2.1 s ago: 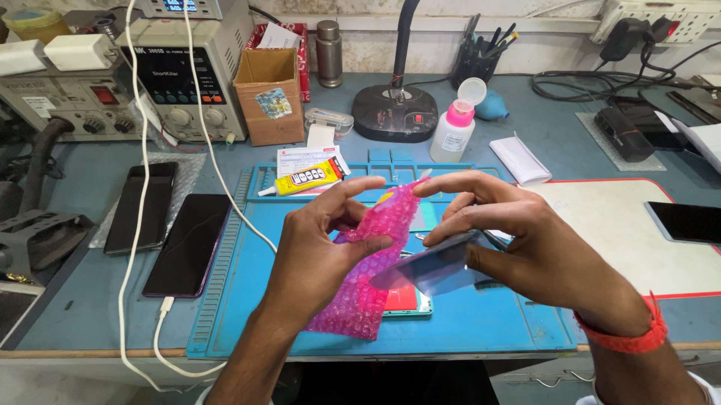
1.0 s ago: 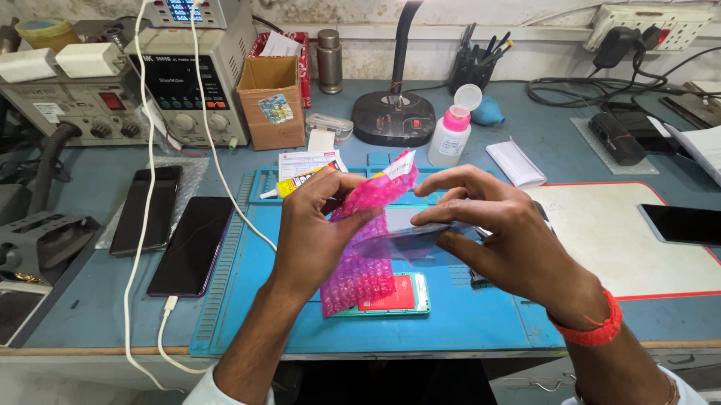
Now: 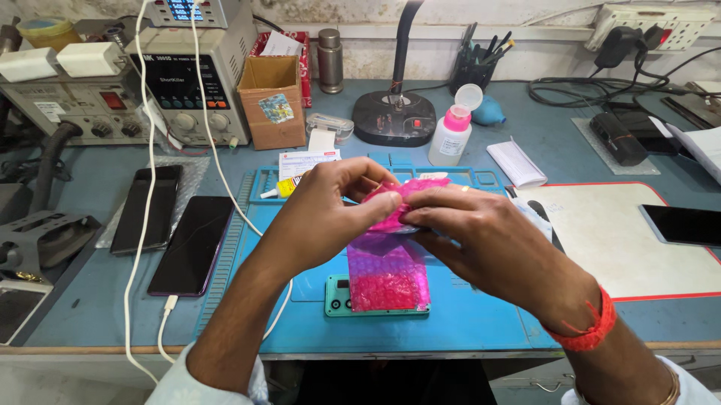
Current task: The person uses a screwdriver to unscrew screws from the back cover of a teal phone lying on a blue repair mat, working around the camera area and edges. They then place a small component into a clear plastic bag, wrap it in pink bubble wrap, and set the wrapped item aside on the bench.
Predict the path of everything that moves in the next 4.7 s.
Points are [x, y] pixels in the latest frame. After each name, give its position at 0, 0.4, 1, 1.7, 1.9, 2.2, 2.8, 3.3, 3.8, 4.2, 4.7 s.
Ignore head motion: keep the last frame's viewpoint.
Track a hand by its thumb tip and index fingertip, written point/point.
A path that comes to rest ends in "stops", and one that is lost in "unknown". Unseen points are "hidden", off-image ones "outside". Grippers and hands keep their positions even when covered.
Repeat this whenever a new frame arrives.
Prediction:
pink bubble wrap pouch: [389, 247] [387, 237] [392, 234] [388, 229] [387, 232] [386, 231] [399, 207] [416, 174] [401, 185] [419, 186] [422, 194]
dark component in clear plastic bag: [397, 228] [385, 268] [460, 208] [431, 195] [419, 202] [419, 194] [426, 170] [422, 164] [408, 190] [411, 211] [409, 258]
left hand: [394, 203]/[391, 198] [370, 175]/[371, 168] [369, 190]/[387, 183] [392, 206]/[409, 176] [397, 207]/[406, 185] [388, 197]/[415, 155] [394, 171]/[423, 96] [394, 132]/[419, 39] [395, 142]/[402, 46] [395, 138]/[413, 50] [421, 200]/[418, 191]
right hand: [421, 243]/[406, 221] [421, 261]/[405, 243] [489, 196]/[456, 196] [446, 205]/[435, 180] [443, 210]/[426, 189] [440, 193]/[430, 170] [430, 185]/[421, 165] [465, 148]/[481, 95] [451, 186]/[445, 155] [475, 148]/[461, 143] [469, 129]/[461, 121]

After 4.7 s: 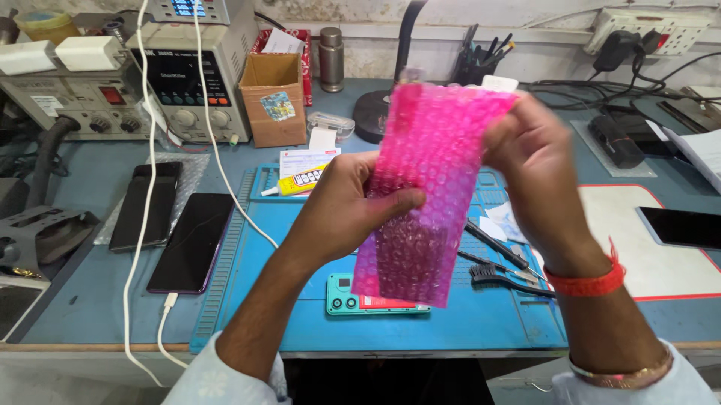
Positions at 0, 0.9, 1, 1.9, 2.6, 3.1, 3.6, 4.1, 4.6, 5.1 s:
pink bubble wrap pouch: [424, 194] [394, 241] [389, 237] [426, 216] [418, 217] [431, 225] [434, 225] [428, 233] [430, 241] [450, 237]
dark component in clear plastic bag: [410, 256] hidden hidden [427, 226] [421, 234] [432, 232] [437, 231] [427, 239] [425, 249] [446, 246]
left hand: [423, 199]/[420, 190] [391, 224]/[393, 207] [382, 213]/[389, 206] [416, 226]/[405, 179] [370, 199]/[399, 196] [387, 214]/[413, 206] [408, 229]/[409, 194] [407, 215]/[413, 201] [400, 207]/[413, 205] [440, 243]/[447, 228]
right hand: [472, 129]/[463, 121] [429, 232]/[409, 210] [434, 267]/[412, 211] [429, 238]/[429, 195] [462, 217]/[468, 206] [480, 194]/[476, 188] [480, 193]/[474, 190] [457, 207]/[445, 192] [457, 205]/[442, 207] [472, 242]/[465, 222]

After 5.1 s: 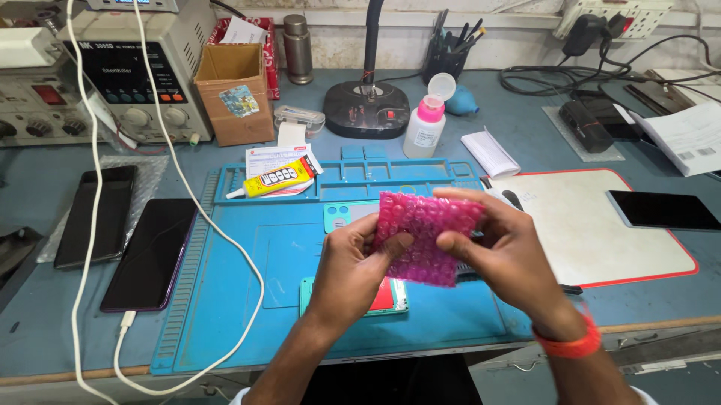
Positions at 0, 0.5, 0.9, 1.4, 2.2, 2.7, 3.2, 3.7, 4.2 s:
pink bubble wrap pouch: [425, 236] [583, 208] [563, 212] [563, 212] [563, 212] [563, 212] [563, 212] [562, 216] [586, 171]
metal tweezers: hidden [373, 252] [373, 252] [373, 252] [406, 258] [484, 248] hidden hidden hidden
black cleaning brush: [571, 289] [571, 289] [571, 289] [500, 249] [512, 241] [545, 256] [521, 289] stops
black screwdriver: hidden [477, 238] [477, 238] [483, 225] [479, 214] [500, 227] [486, 243] [462, 198] [457, 194]
thin black-handled blade tool: hidden [449, 251] [449, 251] [447, 239] [472, 216] [503, 233] [496, 260] stops
crumpled white and blue wipe: [506, 222] [506, 222] [506, 222] [506, 222] [506, 222] [506, 222] [506, 222] [508, 202] [507, 205]
left hand: [417, 239]/[424, 223] [356, 260]/[355, 223] [346, 329]/[341, 262] [350, 330]/[353, 272] [371, 245]/[386, 246] [450, 233]/[472, 234] [461, 224]/[479, 217] [475, 242]/[497, 240] [465, 238]/[483, 238]
right hand: [450, 235]/[442, 216] [604, 221]/[609, 198] [519, 270]/[518, 231] [505, 260]/[517, 253] [490, 225]/[498, 220] [538, 267]/[543, 249] [520, 249]/[529, 240] [564, 236]/[573, 191] [543, 208]/[558, 177]

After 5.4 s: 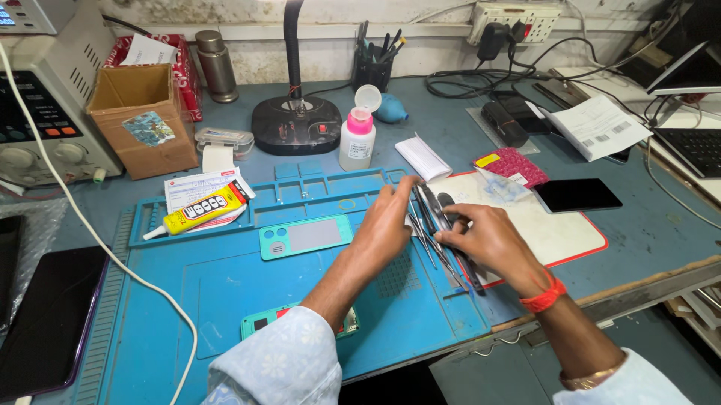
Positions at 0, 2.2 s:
metal tweezers: [424, 242] [411, 204]
black cleaning brush: [457, 253] [449, 207]
black screwdriver: [424, 214] [422, 197]
thin black-handled blade tool: [435, 245] [434, 209]
left hand: [402, 229]/[414, 181] outside
right hand: [439, 239]/[446, 215] [364, 257]/[356, 234]

